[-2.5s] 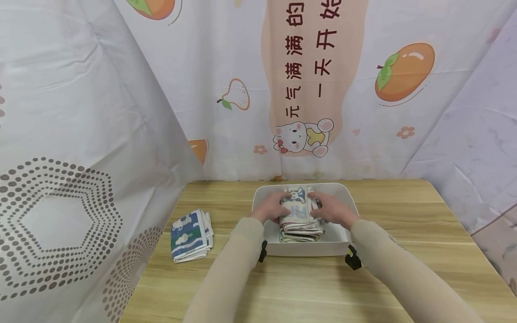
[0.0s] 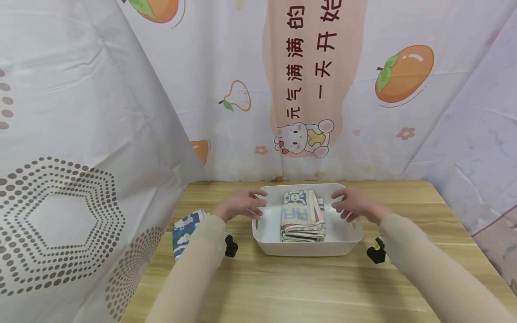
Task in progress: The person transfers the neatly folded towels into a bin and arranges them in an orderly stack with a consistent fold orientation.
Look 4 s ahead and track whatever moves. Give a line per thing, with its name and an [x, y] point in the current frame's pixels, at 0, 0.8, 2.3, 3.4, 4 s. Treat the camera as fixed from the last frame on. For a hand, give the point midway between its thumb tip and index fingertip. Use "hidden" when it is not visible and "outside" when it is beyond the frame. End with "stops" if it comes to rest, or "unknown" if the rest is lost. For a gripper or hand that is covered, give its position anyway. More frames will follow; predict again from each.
blue and green patterned folded towel: [187, 231] [187, 231] [187, 231] [192, 236] [201, 236]
left hand: [264, 201] [239, 202] [188, 215] [168, 229] [174, 231]
right hand: [332, 204] [350, 199] [352, 208] stops

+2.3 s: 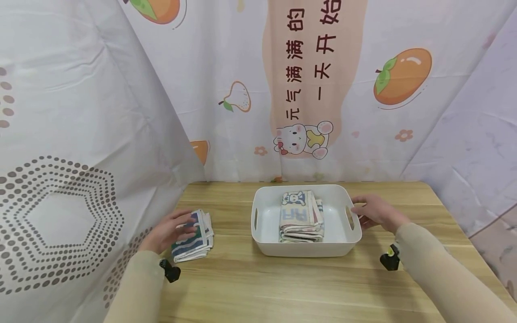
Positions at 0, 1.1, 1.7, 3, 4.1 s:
blue and green patterned folded towel: [195, 236] [192, 235] [200, 235] [205, 232] [209, 225]
left hand: [187, 215] [167, 229] [173, 231] [182, 228] [191, 216]

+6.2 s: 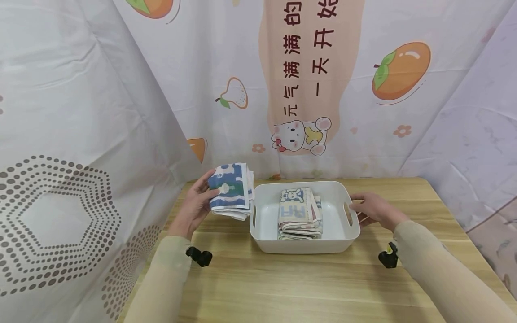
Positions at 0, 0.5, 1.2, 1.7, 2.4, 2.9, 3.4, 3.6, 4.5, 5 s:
blue and green patterned folded towel: [231, 190] [240, 189] [254, 189] [266, 188] [279, 188] [284, 189] [286, 191] [287, 193] [289, 193] [296, 196]
left hand: [214, 181] [223, 179] [236, 177] [249, 176] [261, 176] [265, 179] [269, 184] [271, 185] [274, 184] [281, 189]
right hand: [349, 204] [348, 205] [347, 191] [324, 190] [306, 184] [308, 178] [305, 179] [304, 180] [303, 189] [309, 190]

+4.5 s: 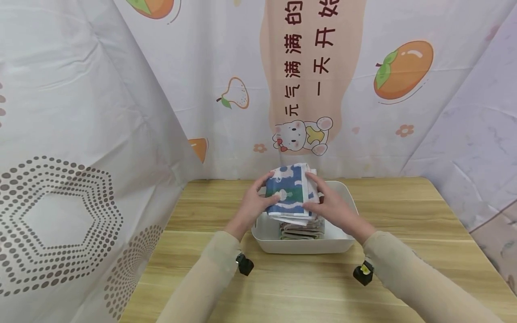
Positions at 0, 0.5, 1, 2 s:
blue and green patterned folded towel: [291, 193] [298, 196] [301, 203] hidden
left hand: [275, 184] [282, 189] [288, 197] unknown
right hand: [304, 188] [310, 190] [311, 197] unknown

